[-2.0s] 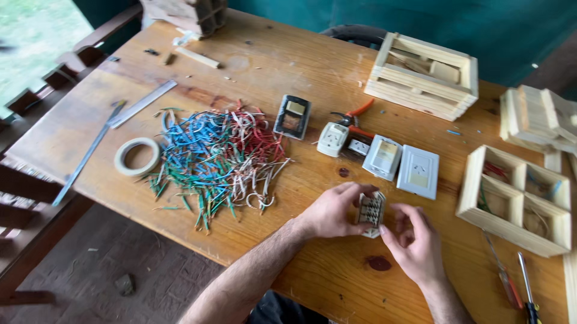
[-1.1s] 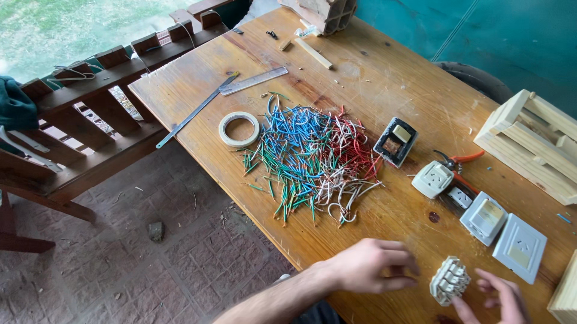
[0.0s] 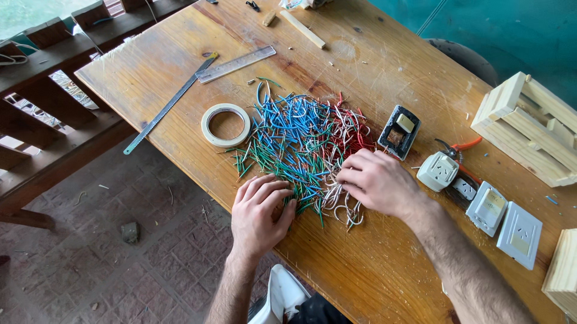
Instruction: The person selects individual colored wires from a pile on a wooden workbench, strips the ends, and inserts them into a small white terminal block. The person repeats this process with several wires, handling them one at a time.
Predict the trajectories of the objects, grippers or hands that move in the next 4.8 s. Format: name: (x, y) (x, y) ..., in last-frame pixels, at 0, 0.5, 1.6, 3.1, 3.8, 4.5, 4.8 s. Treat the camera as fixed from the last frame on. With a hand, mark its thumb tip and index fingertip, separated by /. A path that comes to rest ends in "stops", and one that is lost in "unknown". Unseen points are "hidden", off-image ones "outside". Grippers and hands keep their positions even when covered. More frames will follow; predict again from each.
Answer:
short white wire: hidden hidden hidden (364, 126) (341, 149) (339, 216) (338, 224)
left hand: (295, 200)/(292, 195) (291, 199)/(290, 199) (289, 199)/(288, 200) (288, 198)/(287, 201) (287, 198)/(287, 200) (326, 218)/(327, 215) (331, 226)/(334, 220)
right hand: (343, 186)/(339, 179) (364, 161)/(359, 158) (358, 147)/(355, 138) (369, 122)/(374, 110) (355, 146)/(349, 144) (353, 217)/(348, 214) (346, 229)/(344, 224)

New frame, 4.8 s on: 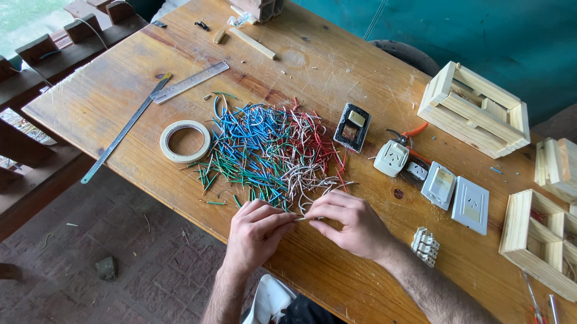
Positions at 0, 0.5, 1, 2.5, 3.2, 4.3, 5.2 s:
short white wire: (301, 219) (306, 222) (306, 217) (398, 244) (452, 308) (462, 294) (446, 307)
left hand: (295, 222)/(297, 216) (298, 225)/(299, 220) (299, 222)/(296, 218) (376, 247)/(379, 244) (443, 310)/(439, 310) (453, 300)/(450, 305) (437, 278)/(434, 270)
right hand: (309, 222)/(306, 217) (314, 218)/(323, 216) (320, 230)/(321, 213) (403, 260)/(400, 229) (472, 303)/(453, 301) (483, 285)/(473, 283) (452, 323)/(449, 316)

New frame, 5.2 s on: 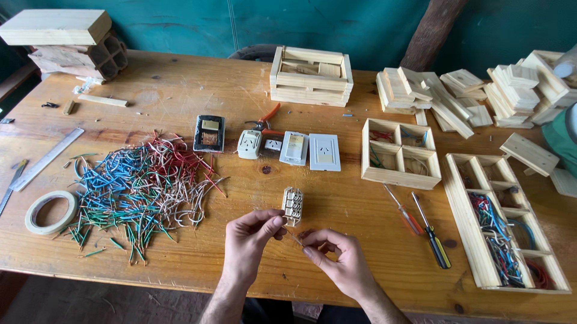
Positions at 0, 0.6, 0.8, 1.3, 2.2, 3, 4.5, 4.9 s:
short white wire: (298, 239) (302, 241) (303, 235) (303, 231) (303, 227) (307, 233) stops
left hand: (282, 221)/(282, 215) (294, 220)/(287, 189) (299, 216)/(292, 186) (284, 207)/(281, 193) (297, 225)/(296, 228) (287, 222)/(285, 227) (292, 221)/(290, 224) (290, 223)/(286, 230)
right hand: (304, 250)/(302, 245) (305, 255)/(304, 240) (304, 240)/(302, 238) (305, 236)/(309, 242) (304, 228)/(305, 229) (316, 234)/(313, 241) (316, 230)/(319, 231) (323, 231)/(318, 227)

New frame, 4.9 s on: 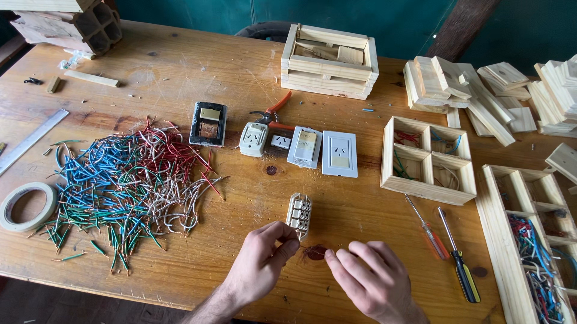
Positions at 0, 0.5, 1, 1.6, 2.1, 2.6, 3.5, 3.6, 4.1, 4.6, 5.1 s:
small white terminal block: (298, 215) (298, 215) (298, 215) (299, 216) (294, 207) (287, 203) (292, 205) (291, 206) (293, 207) stops
short white wire: (318, 253) (313, 264) (315, 264) (333, 240) (326, 242) (324, 231) (316, 226) (315, 226) (309, 228) (304, 227) (298, 223)
left hand: (297, 242)/(291, 249) (311, 272)/(308, 254) (309, 264)/(302, 262) (302, 235)/(306, 197) (292, 217)/(288, 193) (285, 198)/(282, 194) (292, 199)/(288, 196) (292, 200)/(290, 196) (293, 202)/(291, 197) (295, 204)/(291, 199) (295, 206)/(291, 200)
right hand: (336, 260)/(330, 254) (316, 267)/(322, 265) (323, 268)/(327, 267) (346, 255)/(345, 260) (339, 258)/(337, 263) (333, 245)/(335, 249) (326, 234)/(326, 238) (322, 233)/(324, 236) (314, 230)/(315, 233) (307, 227)/(309, 231) (302, 225)/(302, 230)

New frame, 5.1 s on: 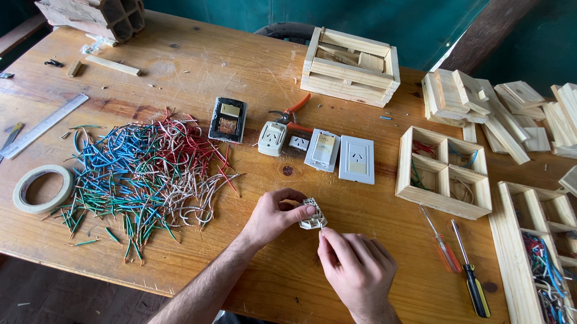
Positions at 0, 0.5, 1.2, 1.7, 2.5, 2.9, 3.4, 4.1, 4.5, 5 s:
left hand: (314, 209)/(309, 203) (314, 214)/(309, 204) (317, 225)/(305, 193) (319, 228)/(306, 191) (322, 231)/(300, 190) (322, 231)/(306, 195) stops
right hand: (325, 230)/(325, 234) (324, 234)/(327, 237) (334, 238)/(336, 238) (335, 236)/(337, 230) (335, 234)/(334, 230) (331, 228)/(335, 232) (330, 230)/(333, 233) (329, 228)/(332, 232) (328, 228)/(331, 234) (323, 233)/(334, 227)

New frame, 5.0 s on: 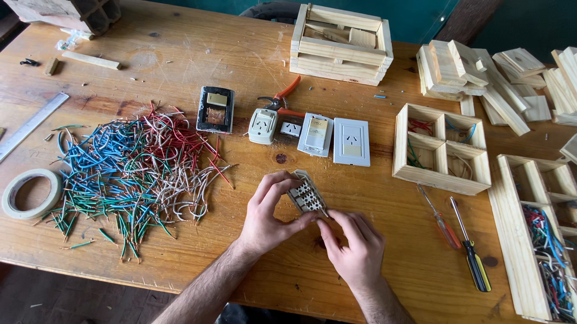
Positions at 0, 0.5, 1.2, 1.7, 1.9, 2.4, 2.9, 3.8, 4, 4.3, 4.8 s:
small white terminal block: (307, 195) (309, 197) (304, 209) (311, 209) (318, 214) (317, 212) (317, 214) (301, 197) (301, 198) (292, 198) hidden
short white wire: (325, 212) (324, 217) (325, 218) (341, 211) (348, 213) (348, 214) (346, 214) (316, 191) (319, 195) hidden hidden
left hand: (317, 214)/(299, 183) (316, 217)/(304, 183) (315, 223)/(301, 191) (310, 231)/(293, 187) (313, 234)/(304, 200) (312, 221)/(307, 200) (312, 224)/(308, 205) (294, 193)/(286, 184) (293, 191)/(290, 180) (272, 215)/(271, 211) (123, 243)/(131, 244)
right hand: (319, 220)/(329, 212) (325, 218)/(328, 219) (327, 224)/(330, 219) (338, 219)/(342, 212) (347, 218)/(349, 213) (345, 219)/(347, 216) (344, 217)/(346, 216) (303, 213)/(309, 180) (304, 213)/(311, 183) (294, 213)/(298, 188) (229, 214)/(225, 193)

